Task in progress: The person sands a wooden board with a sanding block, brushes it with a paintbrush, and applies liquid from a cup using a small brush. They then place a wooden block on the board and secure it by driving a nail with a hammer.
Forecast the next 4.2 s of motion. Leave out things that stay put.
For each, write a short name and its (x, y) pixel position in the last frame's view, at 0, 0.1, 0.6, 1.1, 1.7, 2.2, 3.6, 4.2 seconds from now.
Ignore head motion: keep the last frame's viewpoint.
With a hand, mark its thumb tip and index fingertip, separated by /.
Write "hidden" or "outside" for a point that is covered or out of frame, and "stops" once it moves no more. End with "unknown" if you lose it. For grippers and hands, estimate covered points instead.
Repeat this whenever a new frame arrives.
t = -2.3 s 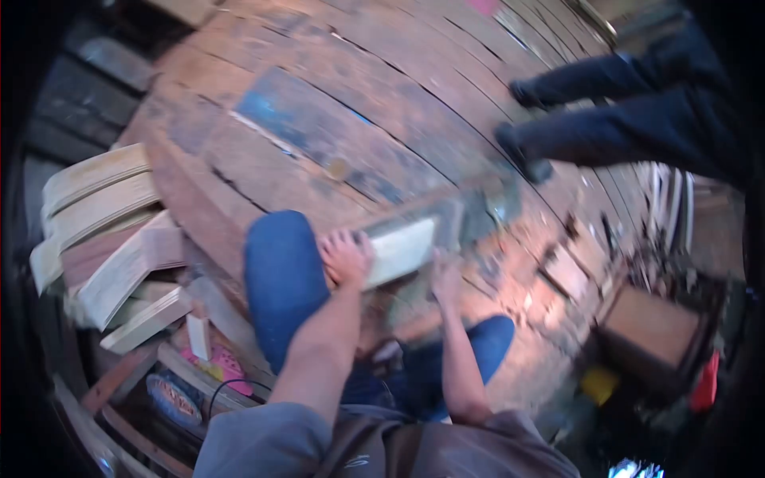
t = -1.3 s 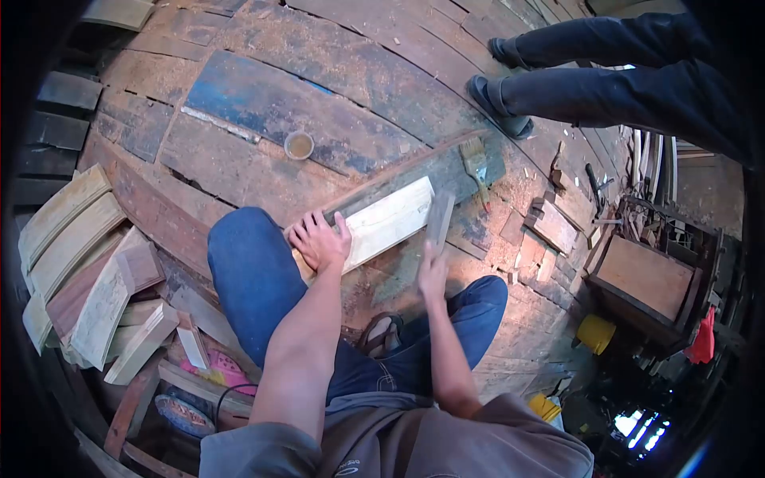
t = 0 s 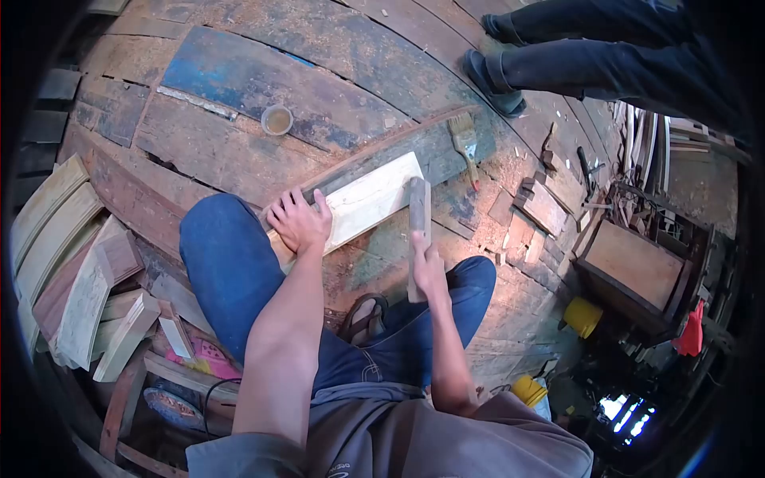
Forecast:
wooden sanding block: (420, 237) (422, 214) (415, 230) (419, 220) (416, 215) (424, 224) (425, 236) (428, 235)
right hand: (417, 221)/(427, 236) (421, 214)/(429, 231) (414, 216)/(416, 225) (419, 210)/(403, 210) (408, 235)/(428, 219) (410, 235)/(436, 209) (416, 244)/(435, 220) (426, 236)/(440, 211)

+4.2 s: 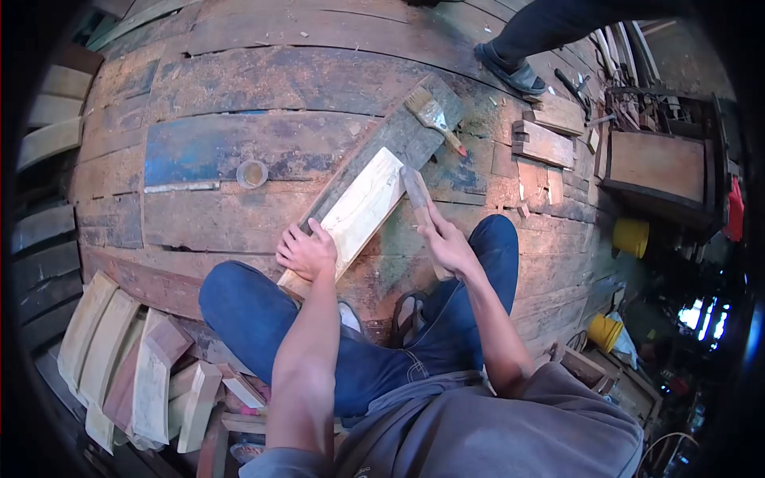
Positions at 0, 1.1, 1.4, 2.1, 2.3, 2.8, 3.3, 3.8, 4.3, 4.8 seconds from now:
wooden sanding block: (426, 220) (442, 193) (438, 195) (431, 183) (426, 184) (454, 179) (393, 234) (389, 242) stops
right hand: (421, 222)/(429, 192) (446, 214)/(446, 183) (437, 209)/(435, 188) (436, 196)/(428, 179) (429, 199)/(424, 179) (458, 200)/(464, 187) (388, 249)/(410, 239) (378, 254)/(404, 253) stops

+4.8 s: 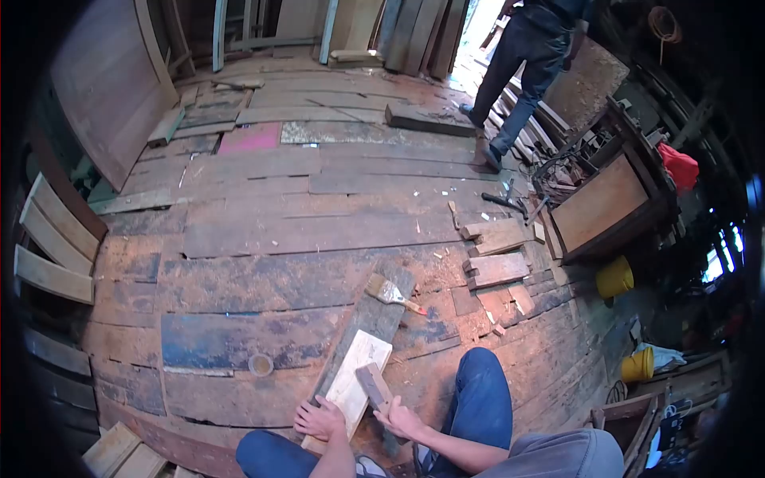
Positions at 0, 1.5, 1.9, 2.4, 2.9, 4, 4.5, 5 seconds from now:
wooden sanding block: (382, 397) (375, 379) (364, 354) (360, 356) (370, 359) stops
left hand: (317, 398)/(307, 405) (318, 399)/(307, 407) (317, 400)/(308, 407) (318, 400)/(307, 408) (318, 397)/(307, 405) (319, 396)/(304, 404) (428, 369)/(421, 358) (541, 406)/(532, 405)
right hand: (374, 411)/(396, 405) (374, 400)/(396, 389) (366, 375)/(381, 358) (357, 368)/(352, 350) outside (357, 317)/(360, 305) (427, 309)/(435, 299) (448, 306)/(461, 294)

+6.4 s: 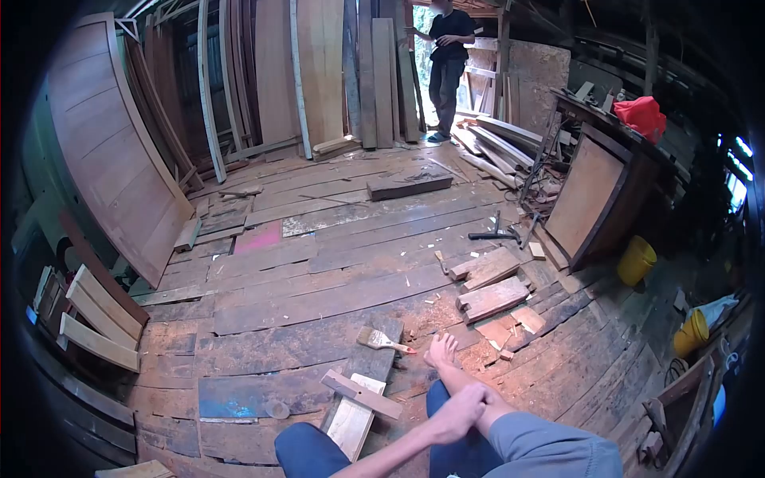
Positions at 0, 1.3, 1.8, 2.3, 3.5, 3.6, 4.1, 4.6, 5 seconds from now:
left hand: (485, 405)/(486, 400) (468, 403)/(467, 395) (462, 402)/(469, 391) (461, 425)/(486, 397) (459, 407)/(465, 386) (450, 388)/(442, 369) (485, 422)/(505, 396) (465, 409)/(478, 390) (458, 414)/(472, 395)

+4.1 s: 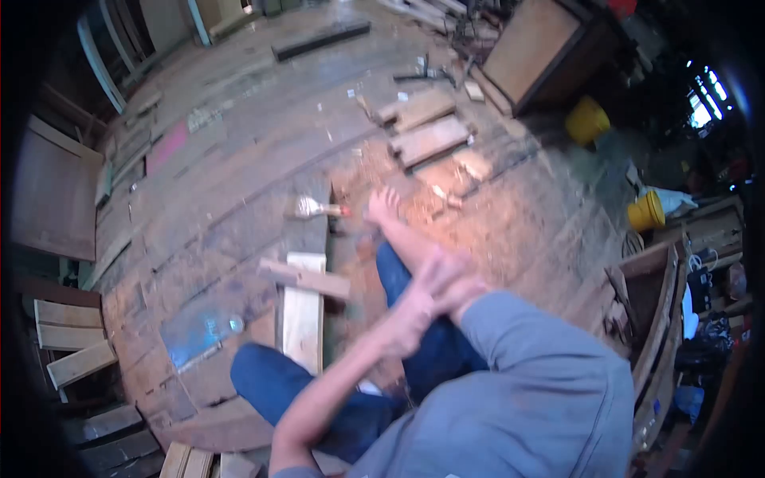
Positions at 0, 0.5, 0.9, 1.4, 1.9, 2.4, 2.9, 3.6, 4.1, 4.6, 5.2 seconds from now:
left hand: (449, 302)/(468, 263) (420, 280)/(431, 252) (412, 288)/(424, 260) (411, 293)/(420, 262) (422, 302)/(433, 272) (419, 307)/(434, 279) (412, 305)/(423, 276) (362, 285)/(350, 275) (354, 286)/(346, 276) (349, 285)/(342, 272) (303, 289)/(284, 292)
right hand: (367, 207)/(377, 190) (369, 215)/(379, 198) (369, 216)/(378, 197) (369, 216)/(377, 198) (369, 217)/(380, 198) (369, 216)/(379, 198) (370, 215)/(380, 198) (374, 209)/(384, 195) (375, 208)/(384, 194) (381, 196)/(388, 192) (362, 213)/(371, 189)

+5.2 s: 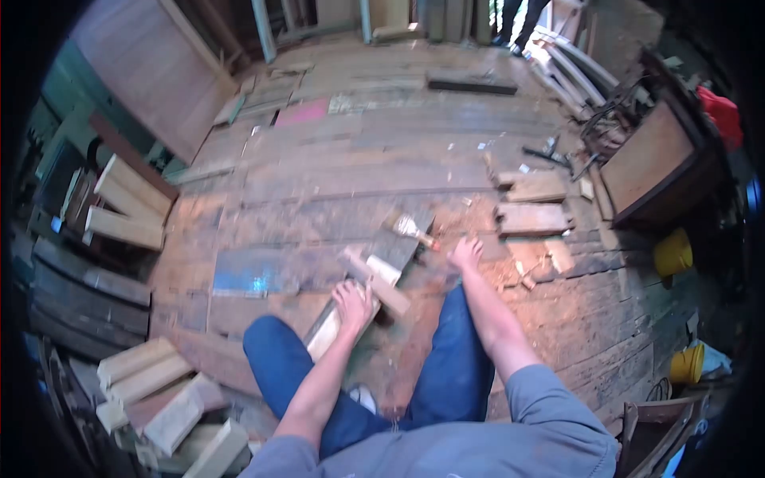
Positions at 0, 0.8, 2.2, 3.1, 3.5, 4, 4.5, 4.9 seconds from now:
wooden sanding block: (375, 281) (375, 281) (367, 246) (336, 240) stops
left hand: (369, 288)/(352, 283) (335, 302)/(319, 305) stops
right hand: (449, 254)/(465, 237) (450, 251)/(461, 237) (373, 255)/(375, 239) (354, 244)/(357, 233) stops

